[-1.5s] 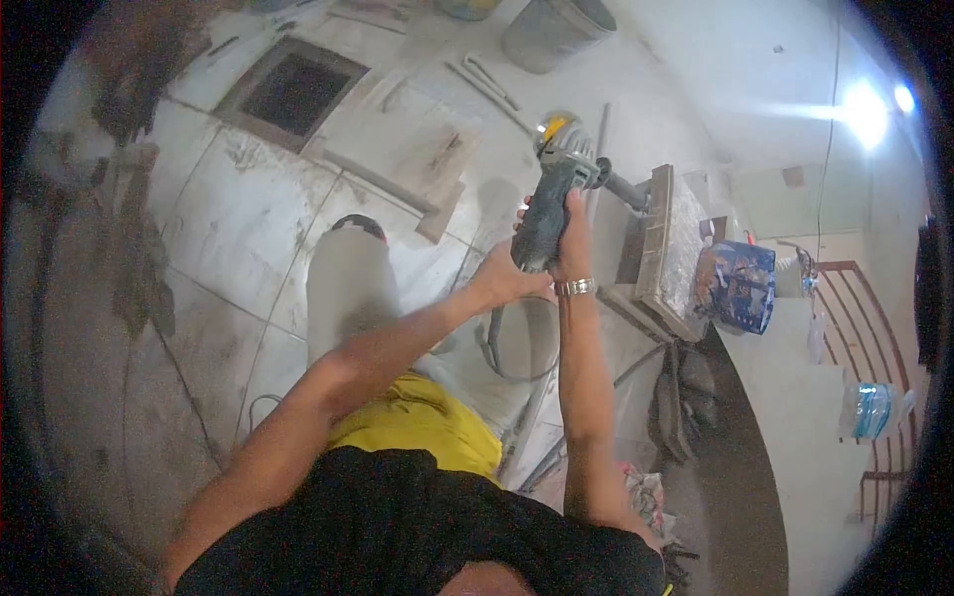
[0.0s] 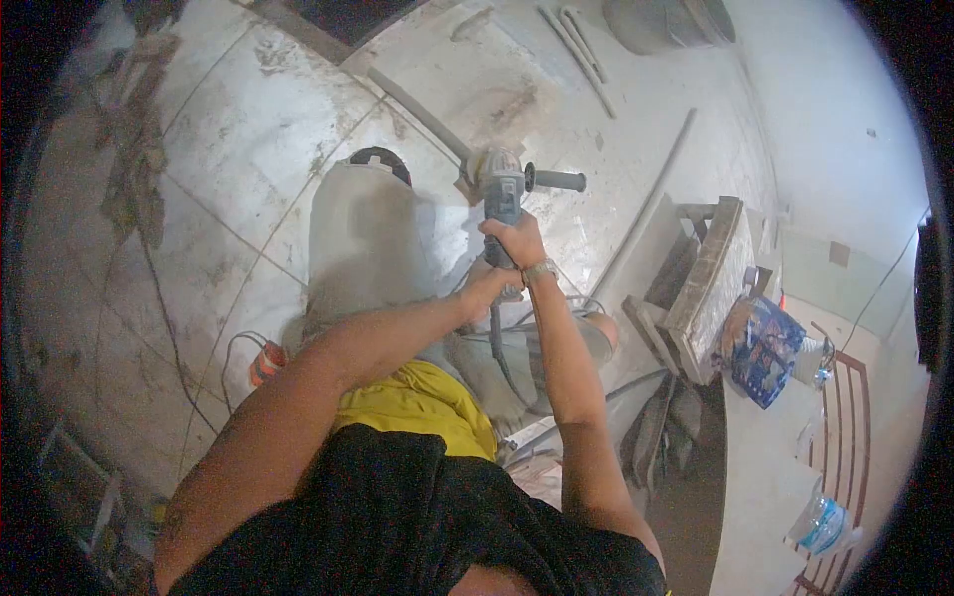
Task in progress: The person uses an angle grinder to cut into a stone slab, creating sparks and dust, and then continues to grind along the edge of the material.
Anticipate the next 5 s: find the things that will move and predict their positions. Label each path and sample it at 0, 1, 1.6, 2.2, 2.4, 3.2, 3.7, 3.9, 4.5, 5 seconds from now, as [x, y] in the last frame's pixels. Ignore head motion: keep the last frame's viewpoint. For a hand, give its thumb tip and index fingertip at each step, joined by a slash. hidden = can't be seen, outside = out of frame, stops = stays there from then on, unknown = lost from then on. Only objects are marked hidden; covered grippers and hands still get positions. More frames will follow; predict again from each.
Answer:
corded angle grinder: [504, 203] [524, 168] [504, 197] [528, 171] [601, 180] [548, 190] [522, 200] [528, 192] [524, 196] [529, 202]
left hand: [523, 280]/[523, 268] [541, 242]/[542, 235] [532, 277]/[532, 267] [548, 245]/[554, 238] [622, 266]/[626, 260] [571, 275]/[567, 264] [538, 281]/[534, 275] [546, 272]/[542, 264] [545, 268]/[541, 267] [546, 276]/[542, 272]
right hand: [485, 227]/[495, 224] [508, 185]/[518, 193] [488, 225]/[499, 221] [509, 193]/[524, 195] [583, 207]/[595, 210] [532, 216]/[541, 208] [507, 226]/[518, 220] [513, 217]/[520, 214] [510, 224]/[521, 218] [512, 230]/[523, 219]

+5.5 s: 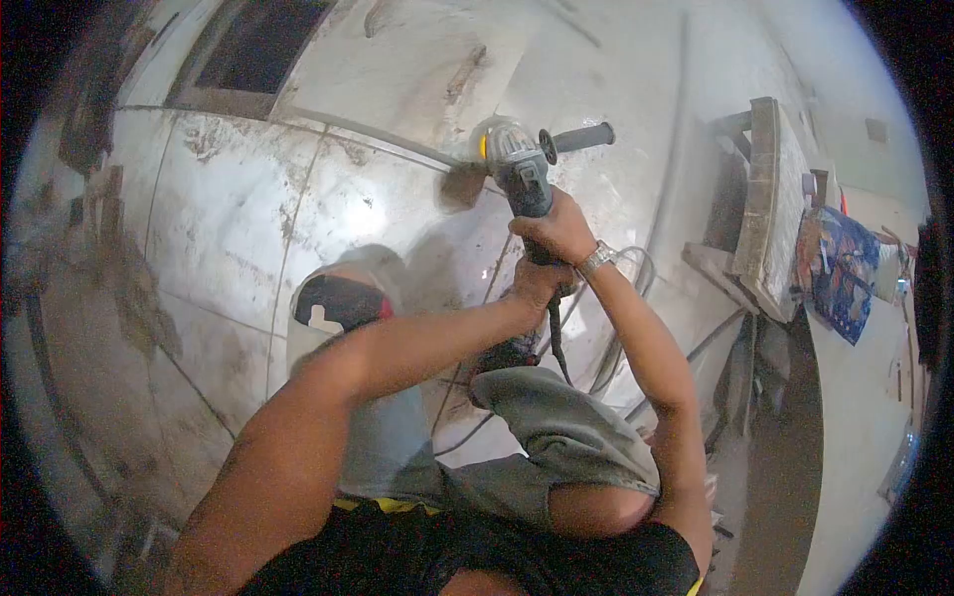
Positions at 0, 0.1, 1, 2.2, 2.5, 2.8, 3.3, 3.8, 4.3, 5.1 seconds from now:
corded angle grinder: [526, 186] [520, 201] [527, 197] [510, 190] [533, 162] [521, 189] [538, 165] [512, 181] [542, 174] [541, 154]
left hand: [572, 275]/[565, 266] [573, 282]/[567, 276] [571, 284]/[567, 277] [575, 273]/[569, 266] [581, 247]/[579, 243] [582, 275]/[575, 269] [585, 250]/[583, 248] [579, 263]/[573, 256] [586, 266]/[582, 256] [592, 235]/[586, 228]
right hand: [515, 230]/[532, 210] [515, 237]/[530, 215] [514, 237]/[528, 215] [506, 233]/[519, 209] [521, 205]/[540, 191] [519, 234]/[532, 210] [527, 205]/[546, 188] [512, 226]/[525, 205] [534, 218]/[540, 196] [537, 192]/[545, 174]

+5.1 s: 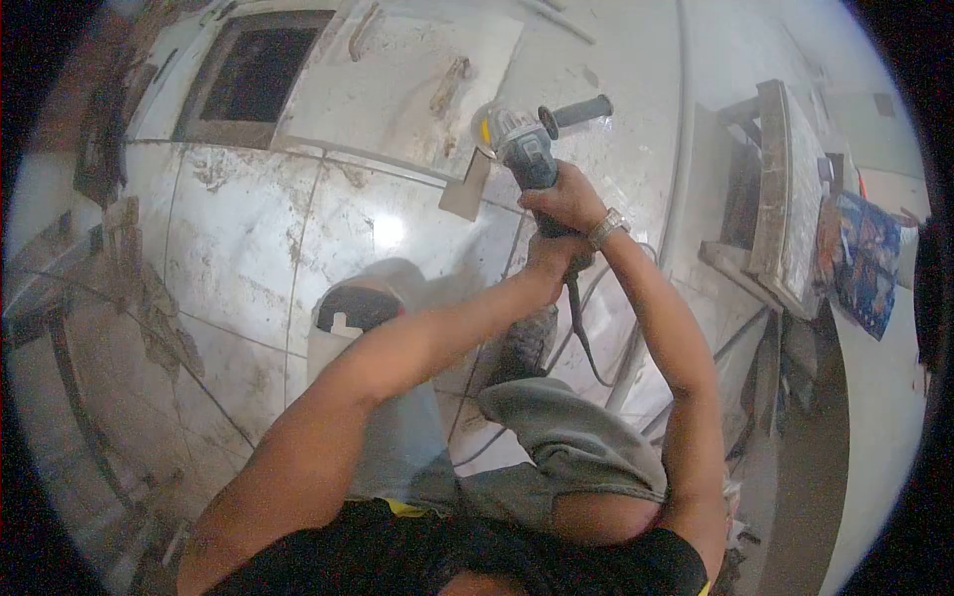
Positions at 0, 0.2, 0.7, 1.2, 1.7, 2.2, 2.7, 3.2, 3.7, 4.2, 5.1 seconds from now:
corded angle grinder: [529, 162] [543, 149] [525, 209] [523, 208] [548, 144] [527, 205] [535, 164] [532, 165] [525, 181] [524, 202] [531, 197]
left hand: [588, 243]/[582, 235] [594, 232]/[589, 227] [598, 302]/[587, 287] [597, 287]/[588, 279] [600, 224]/[595, 215] [597, 284]/[588, 275] [595, 243]/[587, 241] [596, 244]/[592, 245] [592, 255]/[587, 251] [591, 270]/[586, 264] [579, 292]/[573, 289]
right hand: [526, 202]/[536, 183] [536, 192]/[545, 177] [525, 253]/[535, 227] [524, 252]/[535, 223] [538, 180]/[555, 168] [527, 248]/[533, 223] [531, 206]/[538, 190] [533, 205]/[541, 191] [525, 221]/[530, 199] [526, 244]/[532, 219] [526, 236]/[535, 210]

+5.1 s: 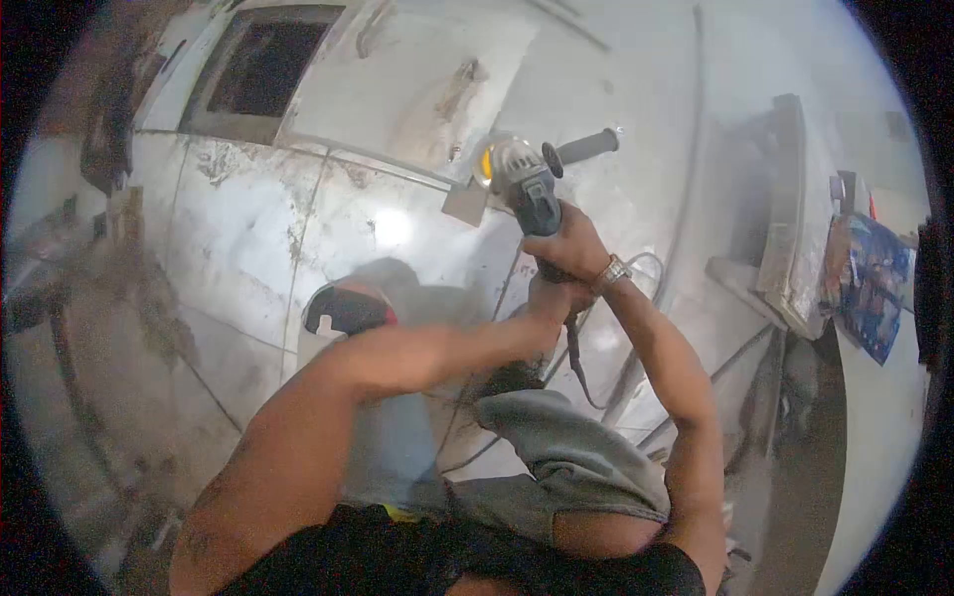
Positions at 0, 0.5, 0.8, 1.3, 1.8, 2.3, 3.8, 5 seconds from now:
corded angle grinder: [535, 204] [540, 161] [553, 138] [550, 154] [550, 137] [555, 121] [547, 156] [556, 111]
left hand: [581, 303]/[575, 300] [594, 240]/[593, 238] [600, 221]/[599, 217] [595, 241]/[590, 234] [599, 213]/[596, 213] [597, 192]/[601, 197] [609, 226]/[601, 222] [606, 185]/[605, 186]
right hand: [527, 244]/[538, 218] [536, 201]/[548, 190] [543, 174]/[553, 170] [540, 199]/[548, 179] [543, 175]/[549, 161] [546, 155]/[554, 150] [549, 198]/[554, 187] [548, 148]/[556, 147]

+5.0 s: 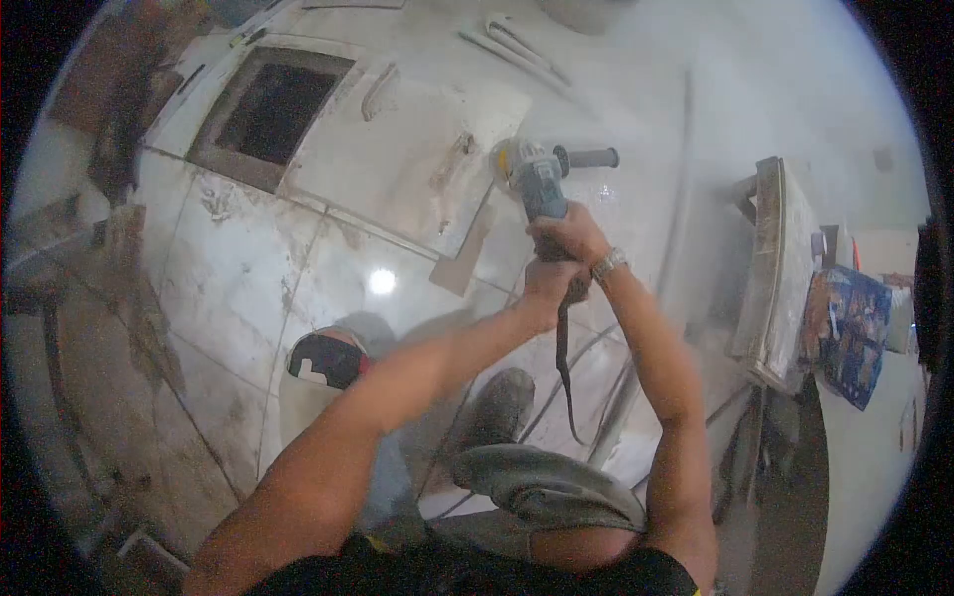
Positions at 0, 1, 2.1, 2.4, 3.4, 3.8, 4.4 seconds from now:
corded angle grinder: [541, 191] [548, 174] [549, 168] [545, 175] [544, 210] [532, 231] [517, 259]
left hand: [583, 262]/[582, 263] [584, 246]/[581, 248] [581, 243]/[581, 240] [579, 248]/[578, 248] [578, 280]/[580, 278] [570, 306]/[570, 302] [563, 323]/[561, 317]
right hand: [531, 227]/[539, 224] [537, 206]/[545, 207] [538, 199]/[546, 201] [536, 206]/[545, 206] [535, 247]/[543, 239] [523, 274]/[533, 260] [515, 302]/[522, 275]

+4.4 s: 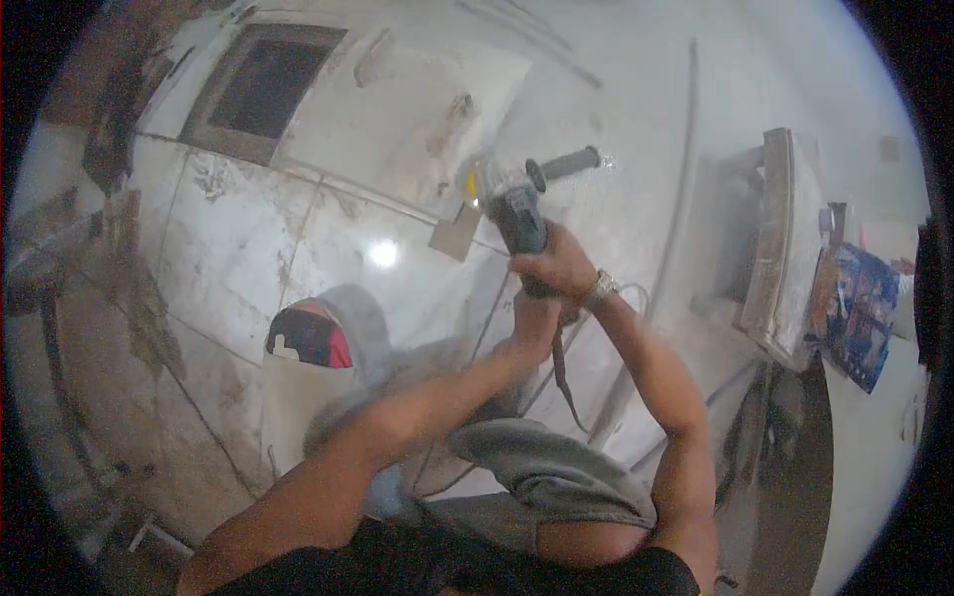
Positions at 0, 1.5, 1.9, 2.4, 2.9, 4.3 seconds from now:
corded angle grinder: [516, 218] [539, 153] [528, 179] [546, 128] [544, 124] [528, 179]
left hand: [567, 286]/[564, 281] [578, 225]/[582, 227] [572, 250]/[572, 247] [586, 199]/[590, 202] [585, 194]/[586, 195] [581, 251]/[577, 252]
right hand: [515, 262]/[522, 234] [531, 190]/[542, 189] [526, 225]/[535, 212] [541, 162]/[547, 163] [536, 155]/[548, 158] [523, 223]/[530, 212]

